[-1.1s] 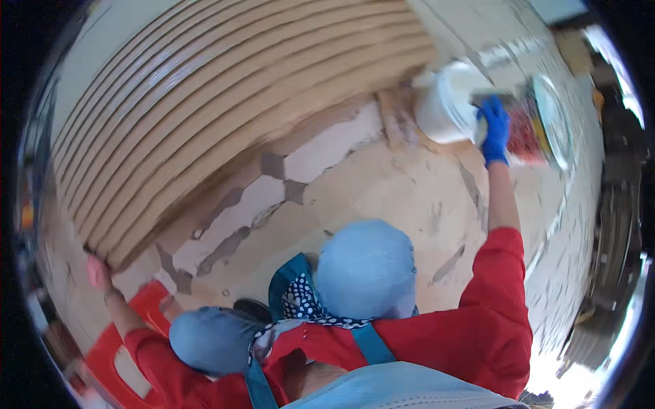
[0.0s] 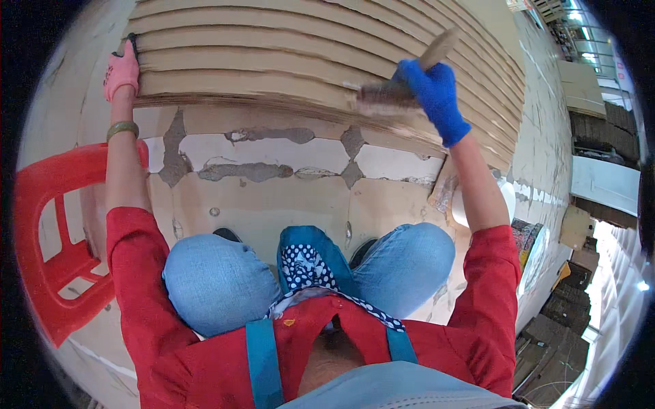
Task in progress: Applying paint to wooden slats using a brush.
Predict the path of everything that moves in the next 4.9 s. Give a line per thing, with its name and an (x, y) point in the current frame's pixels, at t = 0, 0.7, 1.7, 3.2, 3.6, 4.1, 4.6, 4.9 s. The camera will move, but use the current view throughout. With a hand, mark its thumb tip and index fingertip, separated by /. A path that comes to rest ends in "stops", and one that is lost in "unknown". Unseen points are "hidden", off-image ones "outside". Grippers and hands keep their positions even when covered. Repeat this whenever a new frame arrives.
wooden-handled paint brush: (403, 85) outside outside (431, 53) outside outside (295, 12) (262, 60)
right hand: (410, 58)/(407, 66) outside outside (441, 43)/(438, 51) outside outside outside/(302, 6) (262, 54)/(279, 57)

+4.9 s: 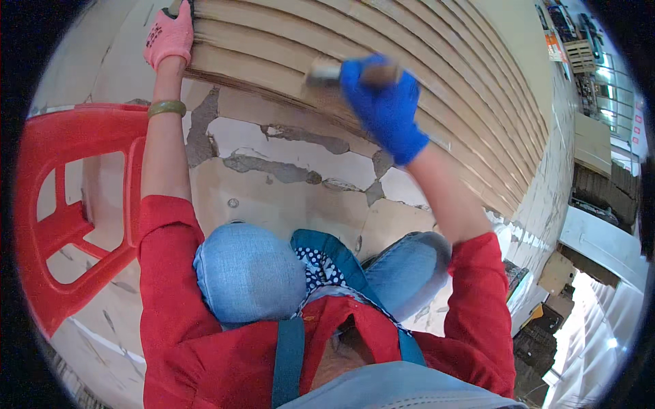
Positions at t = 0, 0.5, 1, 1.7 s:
wooden-handled paint brush: (343, 75) (357, 43) (370, 29) (366, 79)
right hand: (346, 70)/(359, 77) (358, 30)/(372, 38) (380, 3)/(380, 2) (357, 60)/(368, 59)

